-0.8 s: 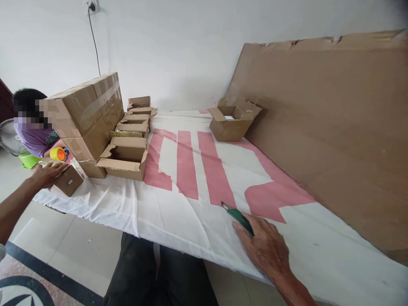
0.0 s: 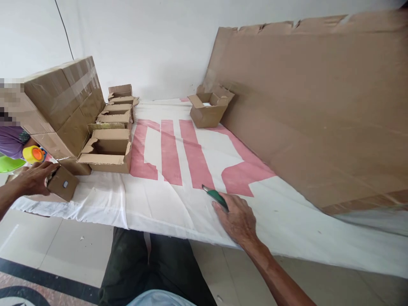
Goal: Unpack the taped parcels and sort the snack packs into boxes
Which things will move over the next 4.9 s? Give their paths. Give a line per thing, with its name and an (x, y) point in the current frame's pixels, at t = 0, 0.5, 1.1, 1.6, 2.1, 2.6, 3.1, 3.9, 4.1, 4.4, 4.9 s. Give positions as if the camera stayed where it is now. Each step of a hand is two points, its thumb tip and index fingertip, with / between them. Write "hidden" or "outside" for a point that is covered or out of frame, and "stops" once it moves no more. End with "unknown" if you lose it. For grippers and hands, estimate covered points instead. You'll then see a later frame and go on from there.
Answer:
green utility knife: (217, 197) (217, 197) (217, 197) (217, 197) (217, 197) (217, 197) (217, 197) (176, 176) (130, 190) (118, 190) (116, 190)
small taped cardboard parcel: (56, 181) (122, 189) (129, 190) (128, 193) (130, 194) (132, 195) (132, 194) (135, 195) (134, 199) stops
left hand: (46, 188)/(59, 167) (146, 195)/(149, 167) (101, 182)/(100, 180) (102, 190)/(101, 188) (104, 194)/(105, 189) (111, 197)/(112, 189) (109, 196)/(112, 187) (111, 204)/(115, 188) (110, 205)/(115, 189) stops
right hand: (216, 202)/(216, 194) (216, 201)/(215, 193) (215, 200)/(215, 192) (157, 194)/(156, 177) (152, 196)/(156, 175) (157, 197)/(160, 177) (171, 195)/(171, 179) (184, 177)/(177, 178) (139, 187)/(134, 191) (127, 185)/(124, 191) (121, 188)/(121, 190)

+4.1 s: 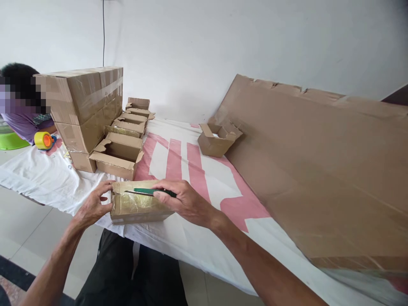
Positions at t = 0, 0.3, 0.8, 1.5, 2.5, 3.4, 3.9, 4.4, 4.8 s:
green utility knife: (150, 192) (138, 190) (132, 190) (139, 190) hidden (187, 187) (213, 219) (232, 228) (232, 228)
small taped cardboard parcel: (140, 203) (139, 205) (140, 206) (143, 206) (143, 206) (147, 202) (150, 200) stops
left hand: (114, 204)/(122, 189) (113, 206)/(122, 189) (112, 205)/(122, 189) (114, 207)/(125, 191) (113, 208)/(126, 190) (118, 205)/(126, 185) (123, 200)/(129, 183) (131, 198)/(130, 177) (137, 200)/(135, 180)
right hand: (154, 192)/(145, 195) (140, 188)/(135, 193) (132, 189)/(130, 192) (143, 188)/(149, 194) unknown

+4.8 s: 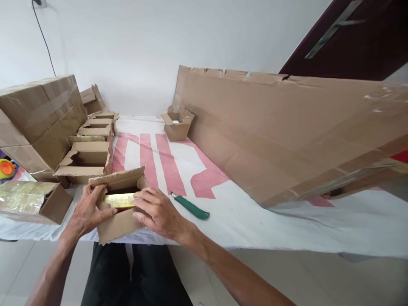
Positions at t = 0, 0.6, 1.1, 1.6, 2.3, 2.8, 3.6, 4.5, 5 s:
small taped cardboard parcel: (120, 206) (123, 206) (128, 211) (127, 210) (122, 208) stops
yellow snack pack: (120, 201) (120, 201) (122, 203) (121, 196) (122, 182) (114, 150) (118, 159) (134, 152) (153, 155)
left hand: (113, 208)/(108, 188) (86, 200)/(89, 181) (105, 206)/(108, 199) (110, 208)/(104, 189) (101, 181)/(98, 167) (105, 162)/(102, 148) (112, 166)/(109, 157) (86, 170)/(85, 170) unknown
right hand: (134, 213)/(131, 208) (144, 197)/(144, 197) (129, 208)/(131, 201) (130, 199)/(125, 192) (127, 168)/(129, 159) (126, 150)/(125, 146) (127, 159)/(124, 158) (144, 157)/(144, 152) (164, 159)/(161, 159)

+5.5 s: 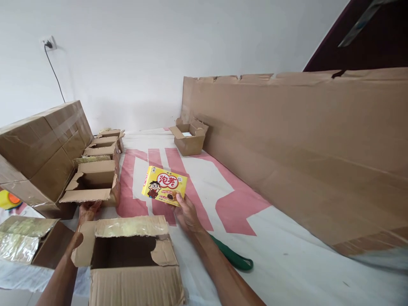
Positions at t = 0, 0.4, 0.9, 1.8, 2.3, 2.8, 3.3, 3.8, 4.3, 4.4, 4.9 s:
open cardboard box: (93, 184) (99, 171) (102, 159) (105, 153) stops
small taped cardboard parcel: (131, 259) (131, 259) (131, 259) (131, 259) (131, 259) (131, 259) (131, 259) (131, 259) (124, 239) (109, 209) (97, 180)
yellow snack pack: (164, 185) (162, 188) (161, 188) (158, 189) (155, 189) (122, 186) (103, 170) (104, 170) (106, 170) (106, 170) hidden
left hand: (104, 198)/(100, 203) (106, 182)/(102, 188) (107, 170)/(106, 172) (115, 164)/(110, 163) (122, 173)/(118, 169) (113, 188)/(112, 179) (98, 171)/(94, 167) unknown
right hand: (177, 192)/(172, 190) (174, 193)/(171, 191) (173, 192)/(169, 191) (169, 193)/(168, 190) (168, 194)/(168, 188) (158, 204)/(158, 194) stops

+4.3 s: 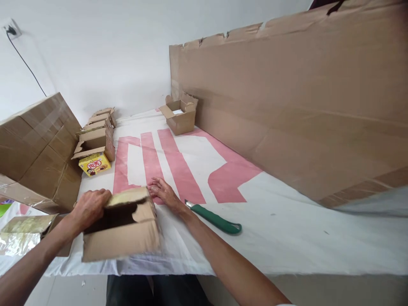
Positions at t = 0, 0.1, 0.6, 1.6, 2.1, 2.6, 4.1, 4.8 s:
green utility knife: (214, 218) (214, 218) (214, 218) (214, 218) (214, 218) (214, 218) (214, 218) (203, 216)
small taped cardboard parcel: (121, 224) (105, 200) (92, 174) (90, 164) (90, 168) (89, 177) stops
small taped cardboard parcel: (32, 235) (32, 235) (32, 235) (32, 235) (32, 235) (32, 235) (112, 242) (113, 240)
left hand: (98, 205)/(106, 203) (87, 189)/(95, 187) (79, 169)/(81, 166) (90, 177)/(87, 168) (76, 186)/(71, 174) (28, 260)/(53, 215) (89, 243)/(93, 233) (95, 239)/(99, 227)

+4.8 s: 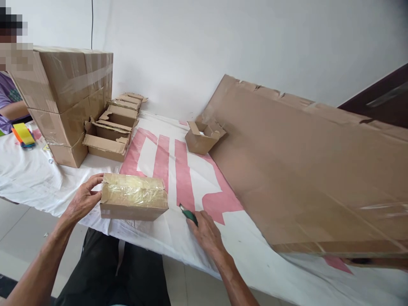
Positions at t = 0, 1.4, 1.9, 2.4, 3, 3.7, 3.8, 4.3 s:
green utility knife: (189, 216) (121, 184) (114, 184) (170, 189) (191, 212) (223, 236) stops
small taped cardboard parcel: (134, 196) (131, 202) (132, 201) (132, 198) (134, 194) (134, 195) (134, 197) (138, 206)
left hand: (110, 191)/(112, 184) (110, 195)/(114, 185) (108, 194)/(114, 183) (104, 192)/(110, 181) (110, 202)/(110, 169) (111, 208)/(116, 169) (112, 207)/(117, 170) (128, 200)/(125, 175)
right hand: (190, 218)/(189, 218) (130, 184)/(126, 190) (122, 180)/(132, 188) (178, 183)/(180, 192) (187, 212)/(185, 206) (148, 216)/(159, 179) (148, 213)/(158, 179) (155, 201)/(158, 180)

